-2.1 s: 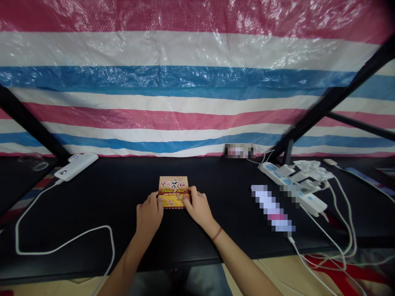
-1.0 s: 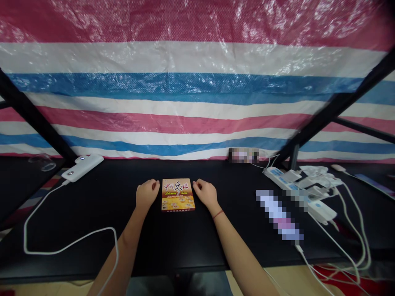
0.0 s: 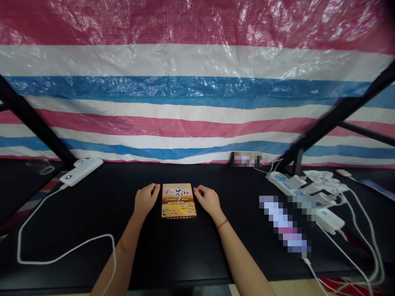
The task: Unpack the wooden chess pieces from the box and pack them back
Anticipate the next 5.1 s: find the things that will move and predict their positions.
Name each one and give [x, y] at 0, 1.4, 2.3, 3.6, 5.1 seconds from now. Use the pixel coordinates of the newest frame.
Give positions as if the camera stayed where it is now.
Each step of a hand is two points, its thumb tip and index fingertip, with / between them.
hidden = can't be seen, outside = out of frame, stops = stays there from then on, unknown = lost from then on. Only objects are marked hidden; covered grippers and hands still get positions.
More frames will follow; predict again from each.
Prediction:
yellow and red chess box lid: [178, 201] [134, 210] [136, 205] [129, 205] [129, 205]
left hand: [157, 185]/[158, 192] [137, 173]/[139, 169] [146, 189]/[148, 183] [158, 188]/[159, 184] [157, 187]/[156, 190]
right hand: [195, 188]/[197, 197] [144, 184]/[141, 184] [186, 190]/[182, 190] [183, 189]/[179, 187] [193, 182]/[190, 181]

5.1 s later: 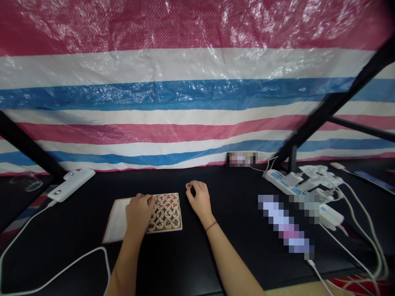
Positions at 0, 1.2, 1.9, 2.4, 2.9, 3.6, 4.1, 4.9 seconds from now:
left hand: [153, 197]/[152, 200] [153, 195]/[155, 198] [164, 193]/[165, 192] [160, 193]/[162, 194] [158, 193]/[160, 194] [159, 198]/[158, 199] [164, 193]/[164, 192] [166, 194]/[167, 186]
right hand: [190, 188]/[187, 188] [180, 195]/[178, 193] [191, 187]/[189, 182] [190, 187]/[187, 183] [190, 187]/[188, 184] [179, 194]/[178, 194] [174, 200]/[175, 187] [195, 189]/[198, 180]

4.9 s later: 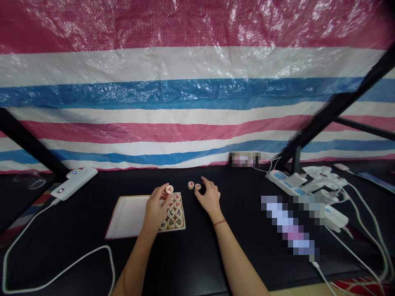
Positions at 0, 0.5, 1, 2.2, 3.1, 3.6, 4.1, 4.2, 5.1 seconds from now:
round wooden chess piece: [169, 189] [178, 195] [198, 186] stops
round wooden chess piece: hidden hidden hidden hidden [174, 197] [163, 188] [175, 195] [178, 197] [203, 184]
left hand: [169, 193]/[169, 185] [175, 200]/[178, 193] [176, 199]/[178, 193] [168, 197]/[166, 201] [175, 196]/[175, 194] [164, 191]/[164, 183] [175, 198]/[175, 193] [176, 201]/[178, 197] [176, 198]/[177, 188]
right hand: [197, 188]/[200, 179] [180, 198]/[178, 194] [199, 187]/[197, 185] [180, 194]/[178, 191] [175, 201]/[171, 194] [209, 184]/[207, 179] [194, 188]/[194, 184] [181, 199]/[181, 190] [203, 188]/[202, 180]

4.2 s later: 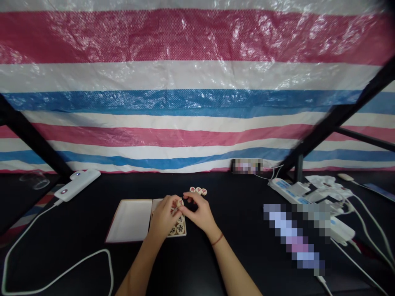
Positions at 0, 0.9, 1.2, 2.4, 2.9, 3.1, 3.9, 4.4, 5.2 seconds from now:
round wooden chess piece: [180, 202] [204, 190] stops
round wooden chess piece: hidden hidden hidden [180, 198] [169, 192] [167, 193] [215, 188] [212, 192] [211, 191]
left hand: [178, 206]/[180, 202] [178, 203]/[179, 193] [177, 203]/[179, 194] [179, 199]/[178, 198] [170, 194]/[170, 189] [170, 196]/[168, 189] [181, 204]/[178, 188] [177, 202]/[174, 188] [172, 200]/[172, 203]
right hand: [183, 204]/[183, 195] [204, 194]/[204, 185] [204, 193]/[203, 186] [181, 205]/[179, 196] [214, 192]/[215, 185] [213, 195]/[211, 188] [212, 189]/[214, 185] [213, 195]/[211, 191] [195, 196]/[192, 193]

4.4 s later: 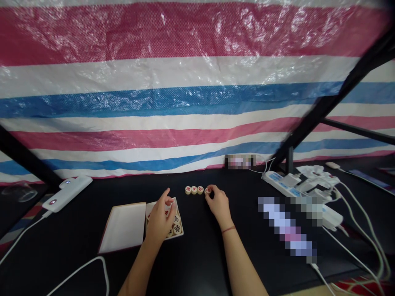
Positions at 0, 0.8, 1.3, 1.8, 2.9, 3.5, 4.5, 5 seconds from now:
round wooden chess piece: hidden hidden hidden hidden hidden [153, 215] [152, 198] [160, 197]
left hand: [172, 204]/[169, 190] [167, 202]/[168, 205] [154, 203]/[157, 207] [149, 207]/[152, 213] [153, 211]/[159, 212] [152, 217]/[157, 213] [155, 201]/[150, 194] [160, 199]/[158, 190]
right hand: [209, 193]/[207, 189] [190, 196]/[188, 193] [179, 202]/[173, 203] stops

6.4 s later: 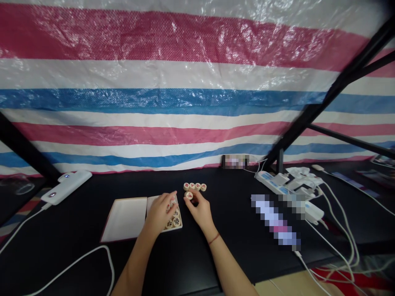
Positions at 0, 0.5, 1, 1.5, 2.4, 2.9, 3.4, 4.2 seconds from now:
round wooden chess piece: hidden hidden hidden hidden hidden [185, 197] [194, 195] [194, 193]
left hand: [175, 203]/[178, 193] [161, 198]/[164, 195] [162, 200]/[161, 202] [162, 200]/[161, 202] [172, 198]/[175, 197] [174, 203]/[180, 194] [160, 196]/[165, 194] [160, 207]/[162, 207]
right hand: [186, 198]/[187, 192] [189, 197]/[188, 193] [189, 195]/[188, 194] [178, 202]/[175, 199] [180, 200]/[177, 196] [186, 198]/[186, 195] [196, 199]/[195, 196] [179, 205]/[176, 201]

